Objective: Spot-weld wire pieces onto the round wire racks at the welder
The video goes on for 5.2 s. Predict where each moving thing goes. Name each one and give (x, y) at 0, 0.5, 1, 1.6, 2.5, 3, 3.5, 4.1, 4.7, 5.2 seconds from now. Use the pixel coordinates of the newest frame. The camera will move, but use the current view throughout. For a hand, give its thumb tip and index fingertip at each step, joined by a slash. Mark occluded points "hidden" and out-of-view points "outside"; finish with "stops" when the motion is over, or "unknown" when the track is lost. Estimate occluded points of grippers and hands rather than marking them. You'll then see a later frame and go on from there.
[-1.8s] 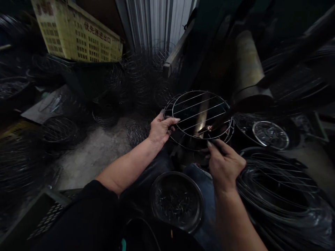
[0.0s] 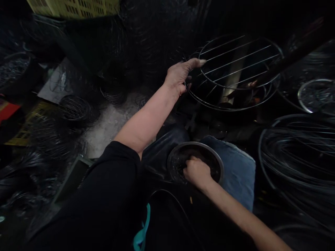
round wire rack: (235, 72) (233, 73) (240, 71) (239, 67) (238, 71) (237, 77) (237, 77) (241, 73) (237, 75) (248, 70)
short wire piece: hidden (206, 147) (240, 101) (242, 95) (241, 99) hidden hidden hidden hidden hidden
right hand: (191, 166)/(189, 168) (208, 148)/(202, 145) (243, 101)/(241, 102) (245, 95)/(245, 97) (241, 101)/(242, 101) (247, 109)/(252, 107) (248, 144)/(253, 141) (245, 155)/(243, 149) (248, 153)/(246, 150) (262, 147)/(263, 145)

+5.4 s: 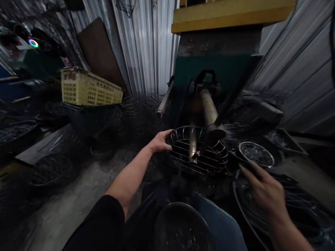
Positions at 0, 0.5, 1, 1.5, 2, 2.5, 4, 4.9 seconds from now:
round wire rack: (198, 150) (198, 164) (195, 177) (199, 166) (199, 166) (202, 165) (199, 168) (198, 166)
left hand: (173, 150)/(178, 133) (172, 159)/(178, 145) (173, 168)/(185, 155) (176, 161)/(187, 146) (176, 161)/(186, 146) (177, 161)/(186, 146) (193, 169)/(191, 170) (190, 166)/(191, 169)
right hand: (240, 168)/(241, 163) (236, 153)/(237, 149) (229, 173)/(227, 168) (221, 171)/(219, 167) (220, 169)/(219, 164) (219, 166)/(220, 162) (222, 175)/(223, 170) (217, 165)/(219, 161)

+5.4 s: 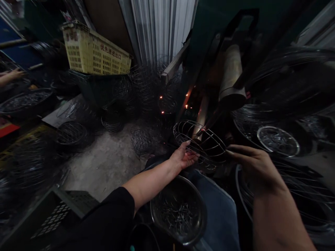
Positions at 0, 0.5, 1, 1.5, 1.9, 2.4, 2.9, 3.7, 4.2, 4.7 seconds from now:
right hand: (222, 150)/(226, 144) (217, 137)/(221, 133) (228, 158)/(230, 152) (222, 153)/(226, 148) (221, 148)/(224, 144) (209, 135)/(214, 134) (220, 148)/(222, 144) (210, 135)/(215, 131) (220, 145)/(221, 139) (214, 138)/(215, 132)

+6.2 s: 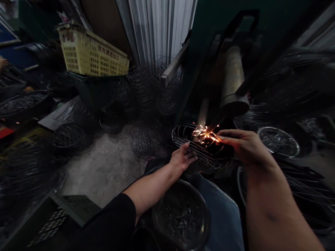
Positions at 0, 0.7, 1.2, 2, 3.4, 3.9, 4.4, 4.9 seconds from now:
left hand: (189, 142)/(188, 146) (188, 143)/(188, 149) (197, 162)/(200, 148) (195, 155)/(197, 139) (199, 157)/(190, 135) (201, 155)/(187, 134) (200, 152)/(189, 138) (197, 150)/(188, 141)
right hand: (216, 140)/(217, 135) (226, 146)/(227, 139) (229, 168)/(231, 160) (224, 154)/(229, 150) (224, 156)/(227, 150) (221, 146)/(225, 142) (217, 143)/(220, 139) (224, 156)/(226, 150)

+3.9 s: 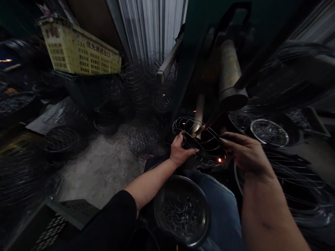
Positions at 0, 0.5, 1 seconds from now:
right hand: (219, 141)/(222, 137) (214, 138)/(217, 134) (222, 150)/(223, 145)

